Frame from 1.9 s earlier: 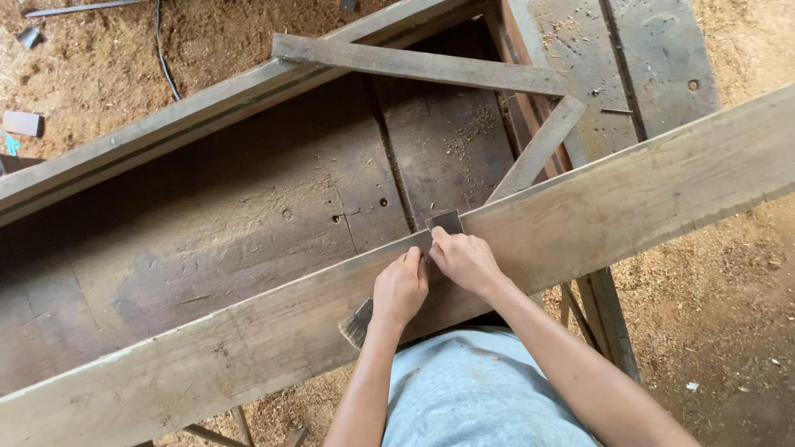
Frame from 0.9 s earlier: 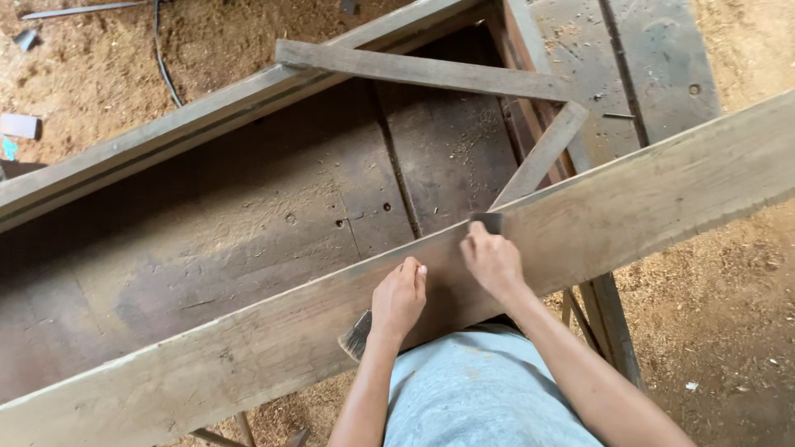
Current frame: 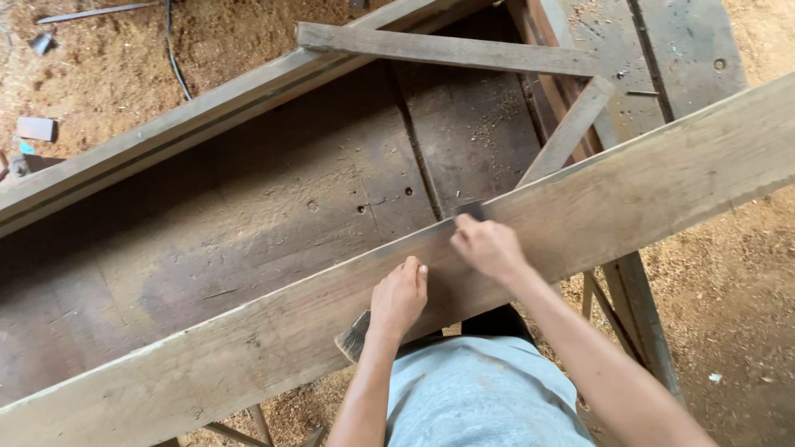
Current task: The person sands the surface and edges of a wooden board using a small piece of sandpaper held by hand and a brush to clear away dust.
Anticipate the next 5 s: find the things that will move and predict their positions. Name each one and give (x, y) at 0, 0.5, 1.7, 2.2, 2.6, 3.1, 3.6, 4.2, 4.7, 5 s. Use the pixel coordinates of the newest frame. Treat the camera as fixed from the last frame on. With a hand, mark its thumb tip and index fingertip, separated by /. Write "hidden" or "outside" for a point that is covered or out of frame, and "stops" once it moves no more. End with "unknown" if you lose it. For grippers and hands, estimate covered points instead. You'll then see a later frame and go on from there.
small dark piece of sandpaper: (470, 214) (478, 219) (462, 223) (425, 229) (428, 228) (474, 208) (458, 215) (458, 201) (481, 192) (470, 195)
paintbrush with red-tipped yellow handle: (368, 322) (364, 330) (362, 320) (359, 310) (362, 316) (356, 334) (382, 318) (396, 309) stops
left hand: (423, 268)/(416, 273) (417, 275)/(412, 279) (412, 267)/(406, 271) (408, 256)/(402, 259) (406, 259)/(400, 262) (394, 272)/(390, 277) (422, 258)/(416, 264) (433, 248)/(428, 253) stops
right hand: (454, 223)/(464, 221) (446, 230)/(452, 228) (448, 234)/(455, 232) (425, 245)/(431, 240) (428, 237)/(436, 232) (468, 228)/(476, 205) (459, 234)/(449, 212) (470, 212)/(452, 203) (472, 206)/(455, 202) (473, 209)/(453, 209)

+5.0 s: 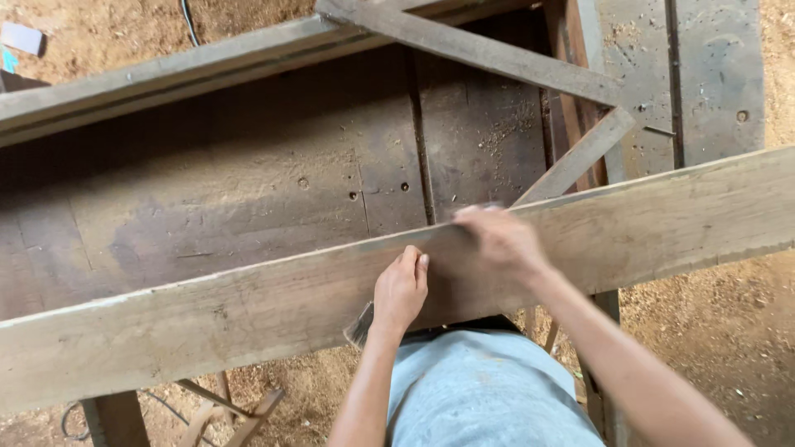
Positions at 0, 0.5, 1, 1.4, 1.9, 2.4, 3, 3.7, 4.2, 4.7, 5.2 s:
small dark piece of sandpaper: (478, 212) (482, 213) (491, 223) (492, 224) (512, 227) (497, 225) (570, 223) (619, 227) (625, 232) (673, 224) (692, 222)
paintbrush with red-tipped yellow handle: (375, 310) (378, 309) (392, 310) (400, 311) (405, 313) (432, 290) (444, 300) (478, 306) (504, 307) (524, 296) (529, 289)
left hand: (425, 257)/(417, 263) (430, 255)/(421, 261) (447, 260)/(438, 264) (454, 262)/(445, 263) (466, 264)/(458, 266) (488, 259)/(483, 252) (506, 257)/(491, 262) (545, 268)/(525, 272) (572, 272)/(554, 275) (591, 269)/(569, 274) (584, 265)/(565, 272)
right hand: (477, 227)/(457, 222) (469, 232)/(459, 221) (485, 232)/(475, 222) (483, 238)/(473, 233) (512, 238)/(503, 227) (510, 248)/(502, 232) (565, 234)/(559, 224) (598, 237)/(592, 229) (634, 254)/(620, 242) (658, 242)/(655, 232) (661, 236)/(660, 229)

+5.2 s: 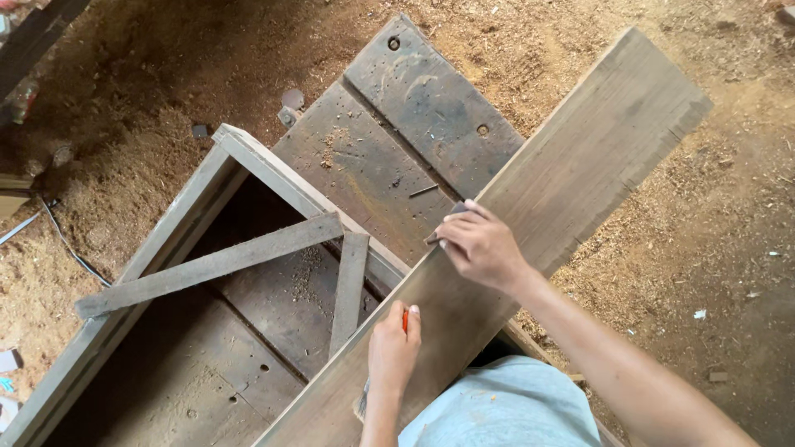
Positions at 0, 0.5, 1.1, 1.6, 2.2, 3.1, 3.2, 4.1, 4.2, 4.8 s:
small dark piece of sandpaper: (447, 222) (424, 258) (462, 216) (471, 209) (470, 212) (521, 165) (505, 182) (590, 99) (568, 121) (631, 62)
paintbrush with red-tipped yellow handle: (379, 371) (386, 357) (395, 335) (405, 326) (416, 314) (439, 317) (443, 316) (450, 315) stops
left hand: (414, 309)/(408, 323) (426, 296)/(422, 300) (442, 276)/(431, 286) (457, 272)/(445, 282) (463, 261)/(453, 269) (465, 259)/(452, 278) (466, 260)/(456, 281) (473, 260)/(464, 283) (475, 257)/(467, 280) (476, 258)/(471, 280)
right hand: (434, 254)/(428, 249) (435, 263)/(427, 257) (458, 244)/(453, 235) (478, 222)/(469, 214) (480, 222)/(468, 217) (507, 186)/(505, 186) (508, 190)/(504, 191) (574, 119)/(574, 116) (566, 136)/(563, 133) (612, 79)/(610, 82)

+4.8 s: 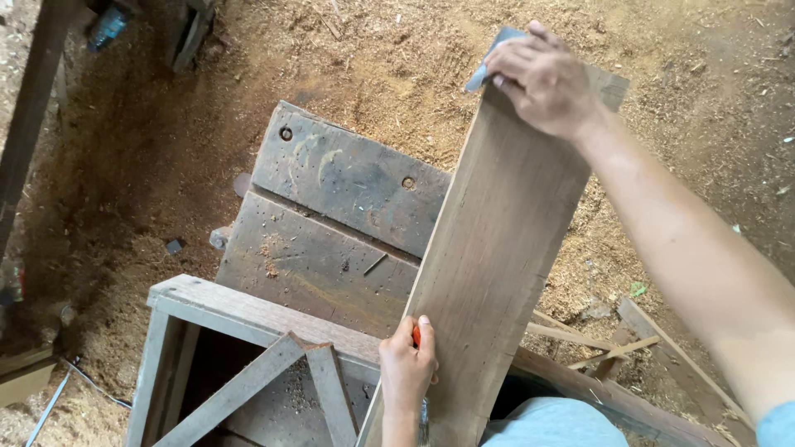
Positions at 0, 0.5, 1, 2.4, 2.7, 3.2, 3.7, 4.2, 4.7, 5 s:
small dark piece of sandpaper: (494, 57) (453, 149) (471, 84) (492, 105) (485, 107) (486, 105) (481, 106) (465, 120) (446, 130) (440, 146)
paintbrush with red-tipped yellow handle: (421, 389) (417, 387) (411, 379) (487, 216) (483, 213) (486, 213) (481, 216) (466, 202) (459, 215) (454, 222)
left hand: (427, 318)/(430, 341) (422, 315)/(423, 340) (421, 315)/(417, 335) (496, 143)/(492, 168) (491, 140)/(487, 164) (492, 141)/(487, 166) (484, 144)/(481, 163) (469, 145)/(464, 152) (456, 165)/(452, 174) (451, 169)/(450, 180)
right hand: (484, 82)/(482, 87) (466, 163)/(450, 158) (467, 113)/(461, 118) (492, 130)/(480, 126) (494, 128)/(482, 123) (493, 132)/(479, 126) (492, 125)/(472, 118) (484, 136)/(459, 127) (461, 136)/(445, 137) (465, 161)/(439, 153)

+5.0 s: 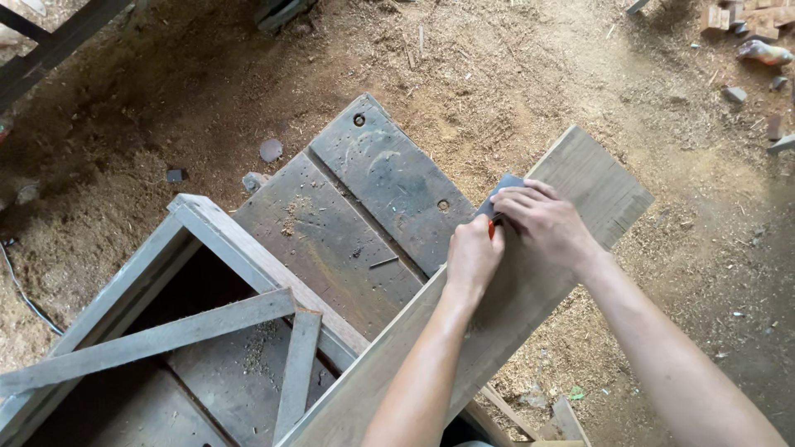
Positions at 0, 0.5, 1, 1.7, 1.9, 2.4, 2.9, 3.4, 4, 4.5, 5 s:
small dark piece of sandpaper: (499, 196) (475, 225) (462, 217) (444, 249) (464, 211) (419, 265) (422, 257) (368, 301) (356, 295) (342, 306) (338, 318)
paintbrush with red-tipped yellow handle: (478, 267) (460, 309) (438, 327) (442, 326) (438, 329) (417, 368) (396, 389) (380, 388) (334, 440) (314, 442) outside
left hand: (497, 220)/(490, 229) (475, 250)/(468, 258) (455, 275)/(447, 287) (456, 276)/(456, 291) (454, 276)/(455, 293) (430, 305)/(432, 327) (403, 319)/(407, 343) (377, 320)/(383, 330) (333, 368)/(338, 388) (322, 377)/(324, 397) (318, 387)/(318, 400)
right hand: (515, 218)/(497, 202) (495, 238)/(481, 225) (478, 231)/(468, 228) (461, 256)/(440, 244) (463, 235)/(455, 227) (434, 273)/(424, 264) (416, 273)/(409, 264) (386, 306)/(373, 299) (355, 313)/(348, 307) (342, 328)/(335, 323) (330, 336)/(323, 331)

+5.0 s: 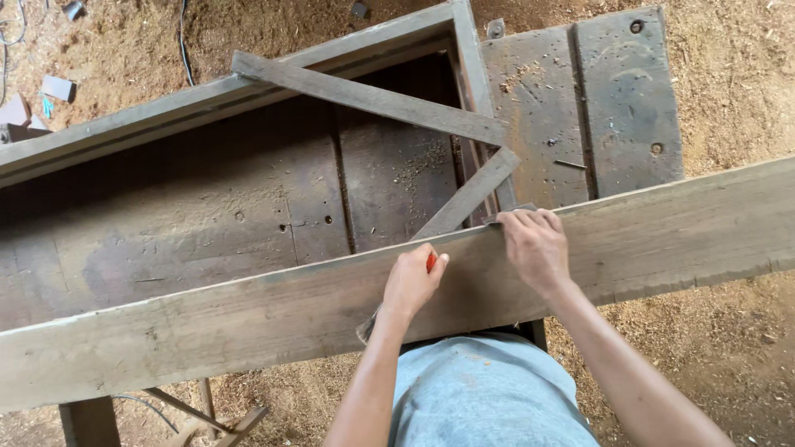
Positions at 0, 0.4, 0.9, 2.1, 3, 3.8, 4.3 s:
small dark piece of sandpaper: (512, 214) (488, 215) (467, 226) (446, 240) (380, 232) (373, 252) (397, 254)
paintbrush with red-tipped yellow handle: (391, 304) (406, 294) (397, 306) (382, 307) (456, 258) (442, 292) (439, 308)
left hand: (443, 256)/(430, 267) (456, 246)/(444, 258) (441, 255)/(432, 265) (427, 250)/(426, 240) (376, 255)/(383, 255) (369, 269)/(372, 268) (389, 270)/(389, 275)
right hand: (492, 222)/(486, 215) (491, 225)/(485, 217) (452, 239)/(444, 234) (467, 246)/(467, 234) (430, 265)/(423, 265) (434, 288)/(436, 262) (446, 324)/(452, 300)

